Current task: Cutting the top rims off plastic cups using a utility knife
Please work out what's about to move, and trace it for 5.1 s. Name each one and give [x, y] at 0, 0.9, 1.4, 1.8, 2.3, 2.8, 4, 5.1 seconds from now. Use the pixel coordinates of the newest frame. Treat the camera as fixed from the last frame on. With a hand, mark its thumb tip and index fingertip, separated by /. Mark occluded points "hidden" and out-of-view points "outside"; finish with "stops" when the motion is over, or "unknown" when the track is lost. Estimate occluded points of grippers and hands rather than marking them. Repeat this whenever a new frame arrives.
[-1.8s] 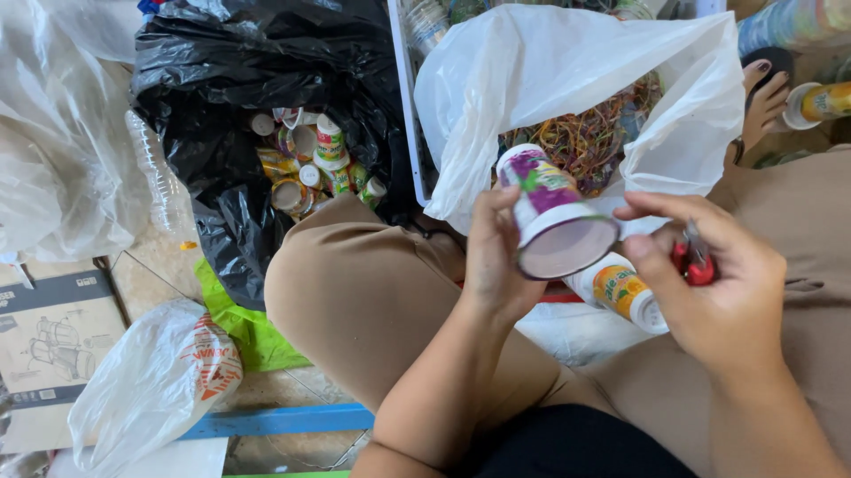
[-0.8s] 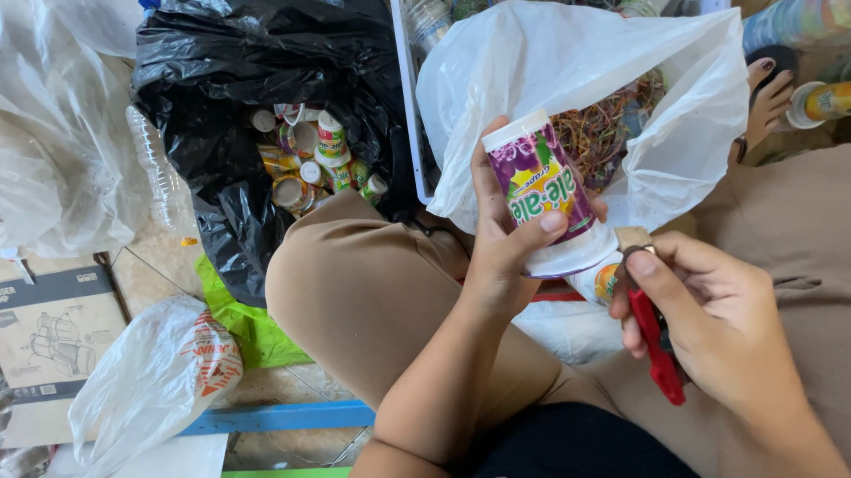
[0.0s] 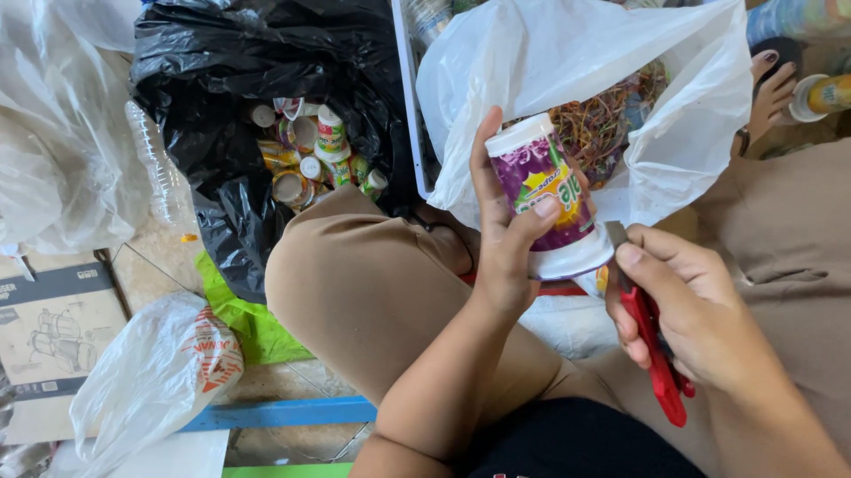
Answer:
purple Ale-Ale plastic cup: [545, 199] [536, 191] [551, 184] [548, 194] [552, 193] [545, 181] [532, 162] [504, 159]
red utility knife: [645, 325] [645, 330] [661, 322] [656, 328] [654, 327] [644, 329] [626, 297] [642, 204]
left hand: [556, 212]/[496, 109] [557, 198]/[475, 123] [557, 196]/[494, 119] [567, 208]/[494, 119] [568, 201]/[508, 122] [552, 185]/[494, 115] [534, 180]/[477, 103] [508, 175]/[437, 123]
right hand: [629, 254]/[611, 276] [617, 262]/[604, 291] [643, 244]/[624, 268] [634, 252]/[618, 278] [631, 251]/[613, 280] [617, 261]/[602, 285] [597, 227]/[593, 250] [600, 223]/[645, 208]

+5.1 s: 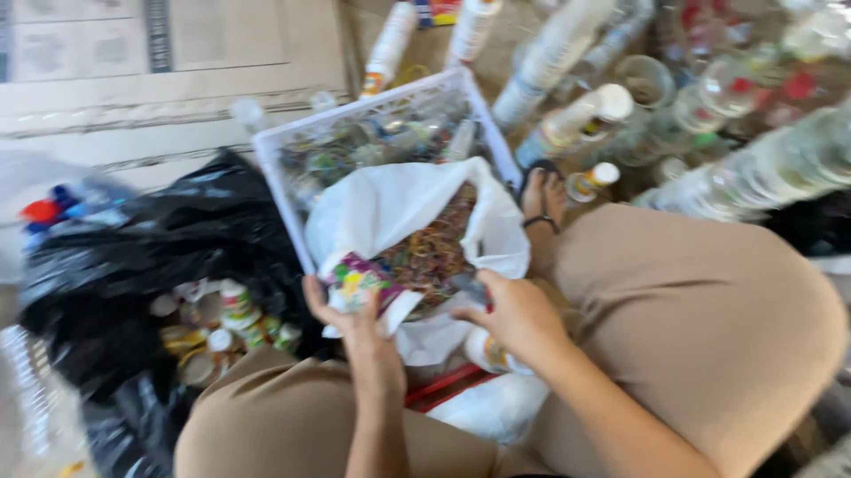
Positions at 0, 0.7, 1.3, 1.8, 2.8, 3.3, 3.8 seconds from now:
purple Ale-Ale plastic cup: [367, 289] [414, 290] [410, 297] [432, 313] [408, 307] [408, 312] [416, 316]
red utility knife: [479, 295] [525, 326] [520, 320] [508, 332] [492, 344] [486, 345] [481, 341]
left hand: [371, 300]/[310, 276] [382, 298]/[382, 263] [388, 305]/[379, 266] [421, 305]/[392, 278] [379, 299]/[378, 280] [415, 308]/[385, 293] [380, 321]/[390, 304]
right hand: [456, 316]/[483, 297] [515, 290]/[508, 276] [479, 330]/[498, 301] [502, 337]/[497, 325] [478, 346]/[479, 342] [466, 345]/[466, 350] [466, 338]/[467, 356]

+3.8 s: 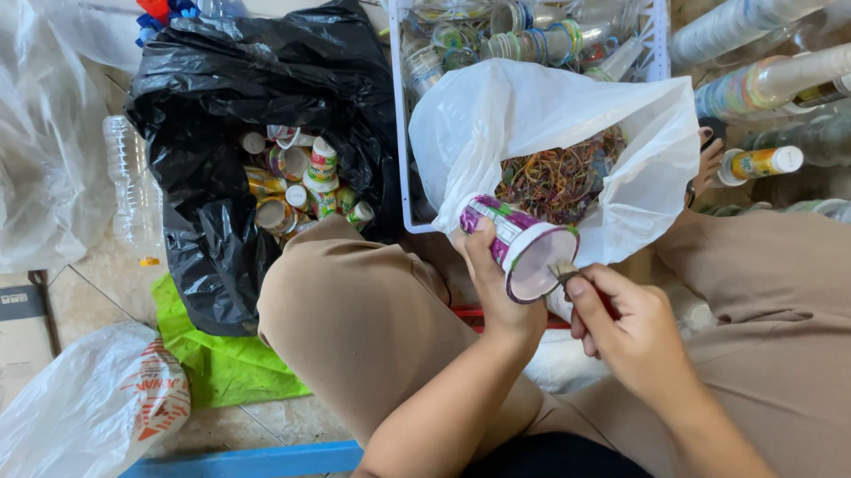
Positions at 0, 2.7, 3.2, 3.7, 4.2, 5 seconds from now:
purple Ale-Ale plastic cup: [519, 246] [640, 354] stops
red utility knife: [592, 295] hidden hidden [758, 99] outside outside
green and red plastic cup: [358, 215] [358, 215] [371, 230] [336, 231] [731, 188] [688, 243]
left hand: [483, 238]/[494, 224] [332, 283]/[331, 276] [350, 229]/[374, 244] [318, 225]/[330, 218] [758, 274]/[753, 177] [716, 236]/[725, 202]

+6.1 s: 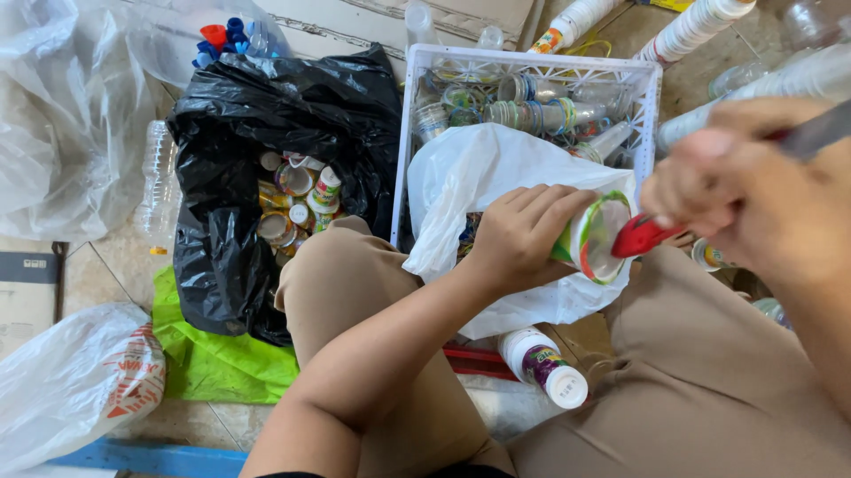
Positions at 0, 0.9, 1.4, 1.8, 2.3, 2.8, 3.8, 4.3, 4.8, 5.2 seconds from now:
red utility knife: [725, 186] [662, 162] [671, 180] [661, 173] [691, 192] [696, 185] [726, 178] [680, 190] [658, 184] [650, 201]
green and red plastic cup: [590, 236] [578, 209] [579, 205] [584, 202] [577, 203] [604, 253] [576, 182] [569, 203] [567, 198] [558, 203]
left hand: [599, 253]/[589, 191] [585, 224]/[568, 169] [582, 219]/[568, 164] [579, 214]/[572, 163] [591, 231]/[561, 156] [598, 290]/[606, 225] [538, 196]/[559, 154] [530, 196]/[566, 173] [527, 192]/[561, 171] [527, 189]/[559, 166]
right hand: [721, 161]/[761, 185] [612, 196]/[619, 186] [609, 208]/[615, 187] [615, 200]/[619, 180] [620, 190]/[626, 190] [639, 224]/[625, 200] [706, 118]/[689, 107] [661, 175]/[682, 187] [653, 170]/[686, 181] [645, 185]/[673, 198]

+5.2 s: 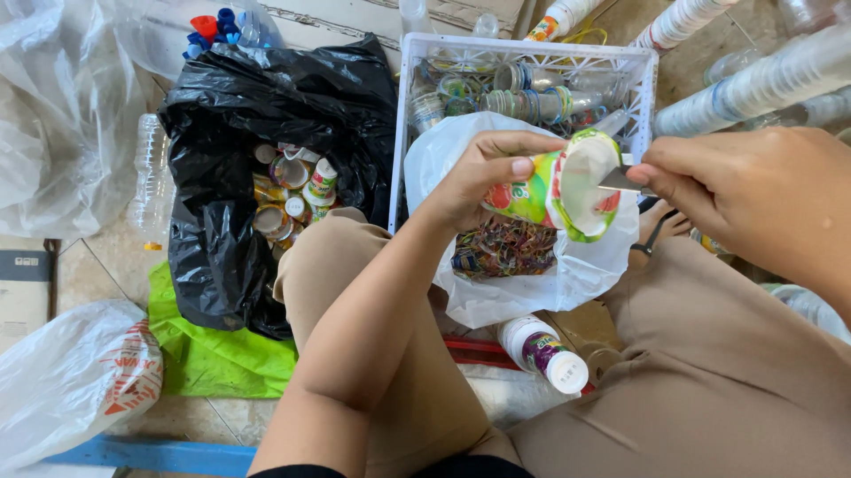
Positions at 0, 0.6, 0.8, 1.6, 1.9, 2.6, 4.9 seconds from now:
red utility knife: [652, 182] [651, 176] [650, 178] [651, 161] [656, 155] outside hidden
green and red plastic cup: [558, 187] [572, 189] [571, 183] [517, 183] [521, 194] [697, 177] outside
left hand: [527, 173]/[558, 149] [534, 178]/[563, 147] [531, 175]/[556, 139] [485, 187]/[514, 133] [489, 169]/[512, 163] [700, 249]/[749, 105] outside
right hand: [647, 166]/[676, 179] [647, 160]/[691, 184] [654, 163]/[690, 184] [608, 192]/[651, 178] [628, 178]/[669, 174] outside outside

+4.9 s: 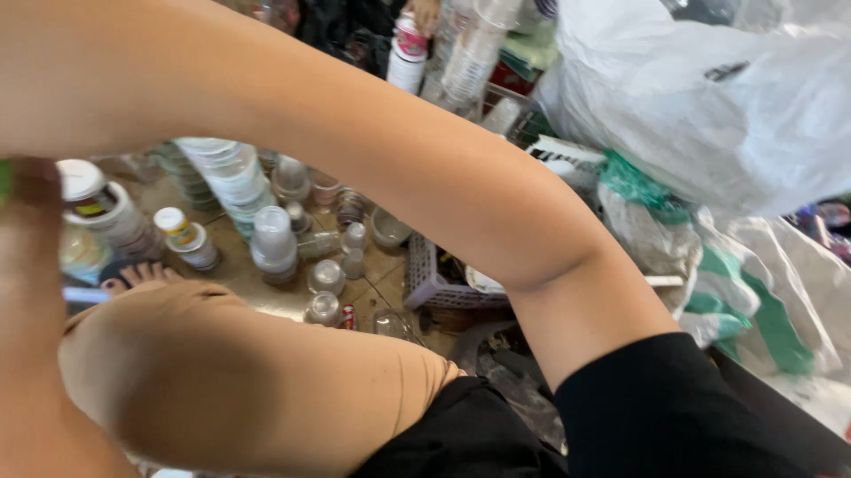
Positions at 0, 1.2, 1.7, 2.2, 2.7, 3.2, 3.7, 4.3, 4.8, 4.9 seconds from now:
green and red plastic cup: [5, 181] outside outside outside outside outside outside outside outside outside
left hand: [34, 178]/[61, 181] outside outside outside outside outside outside outside outside outside
right hand: [11, 155]/[41, 140] outside outside outside outside outside outside outside outside outside

